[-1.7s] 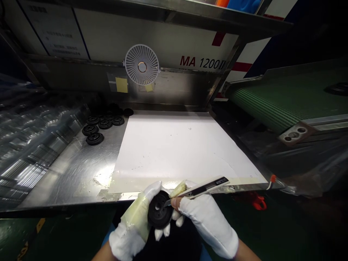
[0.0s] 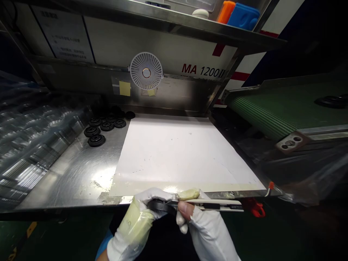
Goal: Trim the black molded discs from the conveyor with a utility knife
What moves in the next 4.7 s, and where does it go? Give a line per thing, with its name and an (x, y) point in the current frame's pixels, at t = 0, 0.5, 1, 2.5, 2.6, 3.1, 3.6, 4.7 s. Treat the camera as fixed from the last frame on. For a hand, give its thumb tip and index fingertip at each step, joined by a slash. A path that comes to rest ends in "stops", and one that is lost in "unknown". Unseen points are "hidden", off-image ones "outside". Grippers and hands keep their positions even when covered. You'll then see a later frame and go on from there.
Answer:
black molded disc: (159, 206) (160, 207) (160, 207) (166, 218) (167, 210) (169, 212) (170, 217) (175, 224)
utility knife: (203, 205) (204, 207) (206, 211) (206, 205) (213, 202) (212, 202) (210, 203) (211, 206)
left hand: (166, 201)/(175, 198) (159, 200)/(171, 197) (158, 203)/(171, 199) (173, 211)/(181, 200) (166, 204)/(172, 189) (170, 207)/(173, 189) (171, 209)/(176, 194) (176, 214)/(185, 198)
right hand: (173, 207)/(179, 225) (181, 203)/(176, 204) (181, 204)/(178, 206) (189, 213)/(192, 221) (194, 208)/(196, 214) (182, 202)/(185, 215) (181, 203)/(183, 214) (184, 211)/(186, 223)

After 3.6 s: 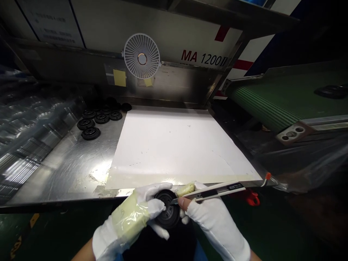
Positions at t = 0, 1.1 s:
black molded disc: (166, 209) (171, 216)
left hand: (167, 201)/(173, 186) (172, 207)/(182, 190)
right hand: (178, 195)/(179, 205) (181, 202)/(183, 214)

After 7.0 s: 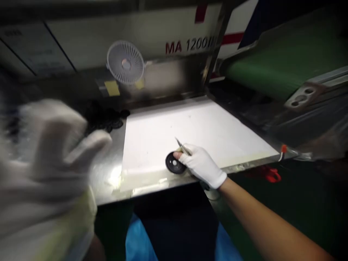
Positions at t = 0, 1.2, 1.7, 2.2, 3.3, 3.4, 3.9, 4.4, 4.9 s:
black molded disc: (176, 162) hidden hidden (176, 171) (151, 168) (151, 167) (152, 168) (150, 165) (149, 166)
utility knife: (185, 151) hidden hidden (183, 155) (168, 167) (167, 169) (167, 168) (161, 174) (157, 177)

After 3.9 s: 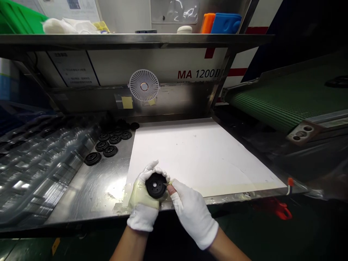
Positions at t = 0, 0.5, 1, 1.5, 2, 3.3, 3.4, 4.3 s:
utility knife: (170, 186) (163, 192) (159, 195) (160, 196) (163, 194) (168, 190) (165, 196) (167, 197)
left hand: (153, 171)/(155, 160) (150, 170)/(152, 159) (147, 170)/(147, 161) (148, 169)/(149, 164) (149, 173)/(149, 167) (148, 177)/(151, 165) (149, 173)/(151, 166) (152, 176)/(152, 168)
right hand: (171, 187)/(170, 194) (166, 191)/(164, 198) (163, 195)/(162, 203) (163, 197)/(164, 205) (166, 196)/(165, 204) (170, 194)/(169, 200) (168, 196)/(167, 204) (170, 197)/(170, 206)

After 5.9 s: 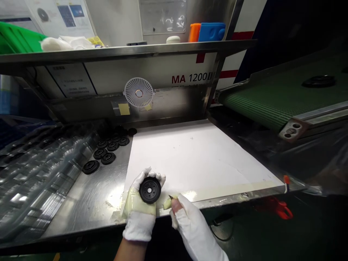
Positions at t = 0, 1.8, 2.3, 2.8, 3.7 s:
black molded disc: (150, 190) (164, 195) (161, 197) (156, 204) (155, 219)
utility knife: (173, 199) hidden hidden hidden (187, 208)
left hand: (145, 173)/(148, 171) (157, 173)/(164, 169) (152, 174)/(161, 173) (151, 178)/(163, 178) (154, 189)/(170, 183)

